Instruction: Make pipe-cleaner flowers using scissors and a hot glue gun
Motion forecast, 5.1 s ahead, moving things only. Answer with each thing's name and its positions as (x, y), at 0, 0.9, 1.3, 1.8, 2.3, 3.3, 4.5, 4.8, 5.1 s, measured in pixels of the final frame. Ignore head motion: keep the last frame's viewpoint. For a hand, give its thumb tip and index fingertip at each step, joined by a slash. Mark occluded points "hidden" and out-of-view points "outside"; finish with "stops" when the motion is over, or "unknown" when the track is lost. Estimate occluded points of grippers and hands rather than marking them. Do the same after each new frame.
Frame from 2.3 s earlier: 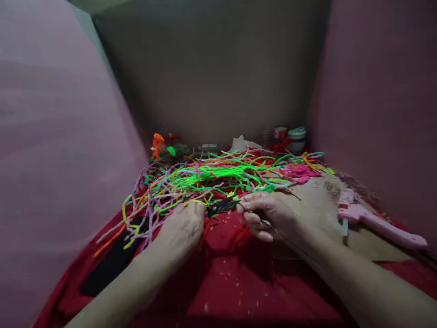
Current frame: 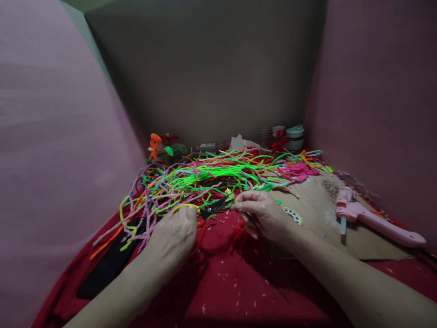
scissors with red and yellow handles: (203, 213) (203, 212) (202, 211) (205, 213) (205, 213) (202, 214) (204, 221) (204, 224) (205, 225)
left hand: (185, 222)/(190, 228) (184, 219)/(189, 224) (182, 220)/(187, 223) (188, 221)/(192, 224) (187, 220)/(192, 221) (184, 220)/(189, 225) (186, 228)/(190, 233) (186, 230)/(190, 234) (185, 233)/(190, 236)
right hand: (234, 208)/(239, 210) (235, 208)/(239, 210) (235, 203)/(241, 210) (236, 209)/(239, 215) (234, 209)/(240, 215) (233, 208)/(240, 214) (237, 215)/(242, 219) (238, 218)/(243, 223) (237, 217)/(241, 220)

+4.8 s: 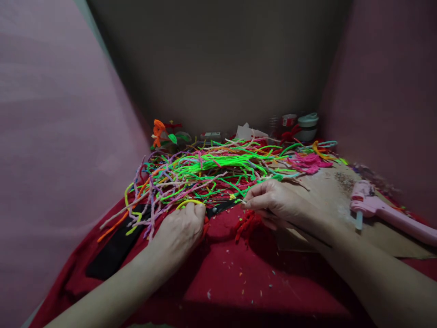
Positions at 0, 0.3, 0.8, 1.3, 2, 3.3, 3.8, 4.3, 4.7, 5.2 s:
scissors with red and yellow handles: (208, 212) (209, 214) (210, 218) (195, 187) (198, 181) (231, 197) (226, 205) (224, 204) (224, 205) (223, 207)
thin flower stem with yellow tip: (244, 202) (244, 203) (245, 194) (237, 194) (238, 194) (251, 182) (250, 183) stops
left hand: (190, 218)/(194, 222) (189, 220)/(194, 223) (190, 227)/(196, 231) (230, 201)/(224, 199) (229, 195)/(223, 194) (214, 208)/(218, 212) (209, 214)/(216, 218) (208, 216)/(215, 218) (207, 214)/(213, 217) (208, 222)/(215, 221)
right hand: (245, 207)/(250, 212) (244, 206)/(248, 209) (244, 197)/(251, 201) (239, 196)/(243, 205) (240, 197)/(239, 204) (249, 187)/(251, 195) (247, 188)/(249, 194) (248, 187)/(249, 195) (249, 190)/(249, 198) (248, 193)/(246, 198)

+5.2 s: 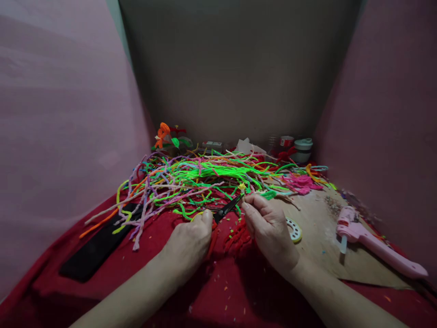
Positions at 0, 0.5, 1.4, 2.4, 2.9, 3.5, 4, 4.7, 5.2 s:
scissors with red and yellow handles: (216, 217) (214, 216) (202, 187) (208, 184) (207, 182) (224, 202) (221, 206) stops
thin flower stem with yellow tip: (244, 198) (242, 200) (240, 199) (231, 206) (235, 201) (248, 190) stops
left hand: (200, 230)/(206, 230) (193, 225)/(200, 229) (230, 207)/(220, 206) (235, 201)/(226, 197) (230, 199)/(220, 196) (206, 215)/(212, 215) (203, 215)/(207, 218) (204, 217)/(209, 218) (202, 218)/(207, 219)
right hand: (244, 205)/(241, 210) (241, 206)/(240, 214) (239, 200)/(237, 210) (231, 207)/(233, 214) (237, 203)/(235, 210) (249, 192)/(244, 193) (247, 195)/(243, 192) stops

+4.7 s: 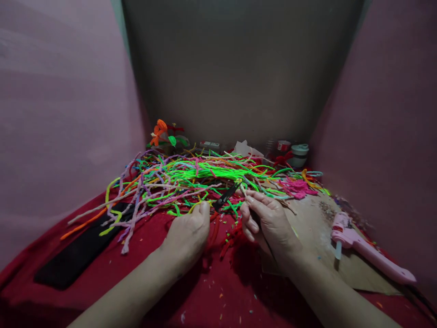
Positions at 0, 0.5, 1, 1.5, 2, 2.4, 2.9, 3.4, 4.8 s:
scissors with red and yellow handles: (215, 206) (215, 208) (214, 209) (207, 201) (214, 210) (212, 208) (212, 211) (209, 209) (187, 218)
left hand: (200, 220)/(205, 220) (198, 220)/(203, 221) (195, 218)/(199, 221) (195, 217)/(198, 217) (196, 220)/(201, 222) (194, 216)/(197, 219) (195, 221)/(197, 225) (191, 221)/(198, 223) (181, 213)/(186, 215)
right hand: (246, 196)/(241, 193) (246, 197)/(241, 193) (244, 197)/(238, 192) (245, 197)/(239, 195) (243, 199)/(241, 201) (242, 200)/(240, 201) (244, 198)/(240, 199) (244, 198)/(239, 201) (254, 194)/(254, 190)

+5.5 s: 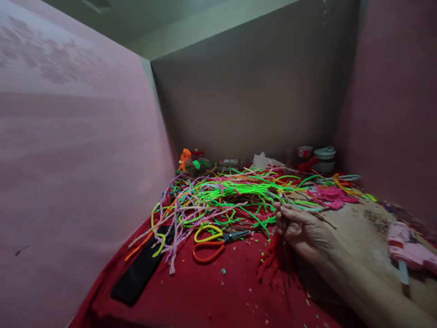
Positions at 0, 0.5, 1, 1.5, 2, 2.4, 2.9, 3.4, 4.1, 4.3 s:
thin flower stem with yellow tip: (281, 206) (277, 212) (281, 210) (276, 210) (273, 215) (271, 216) (252, 209) (256, 213) stops
right hand: (283, 211)/(287, 204) (277, 212)/(275, 210) (283, 204)/(282, 206) (281, 208)/(274, 208) (275, 213)/(275, 214) (274, 211)/(275, 216) (288, 197)/(286, 202) (337, 184)/(339, 185) (346, 174)/(338, 171) (344, 168)/(337, 164)

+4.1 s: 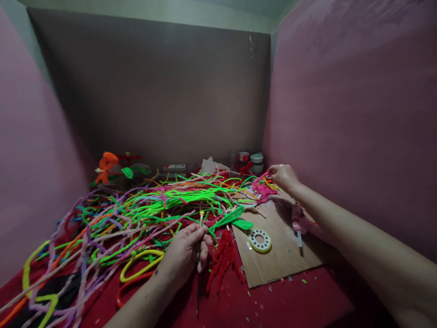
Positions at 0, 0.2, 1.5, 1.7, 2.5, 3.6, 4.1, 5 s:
thin flower stem with yellow tip: (201, 226) (201, 226) (207, 227) (209, 226) (201, 221) (195, 216) (194, 216) (180, 213)
pink pipe-cleaner petal: (264, 177) (264, 175) (224, 229) (227, 227) (217, 216) (210, 213) (210, 212) (197, 204)
pink hot glue gun: (305, 225) (305, 225) (305, 225) (305, 225) (307, 225) (247, 266) (248, 267) (242, 213)
left hand: (209, 228)/(206, 234) (210, 228)/(207, 233) (221, 239)/(217, 244) (221, 242)/(218, 247) (213, 229)/(212, 233) (208, 228)/(205, 229) (208, 228)/(206, 229) (196, 218)/(197, 221)
right hand: (270, 176)/(266, 174) (269, 171)/(264, 168) (226, 224)/(228, 217) (237, 221)/(232, 212) (324, 236)/(310, 227) (251, 278)/(245, 274) (250, 281)/(240, 270) (238, 225)/(233, 232)

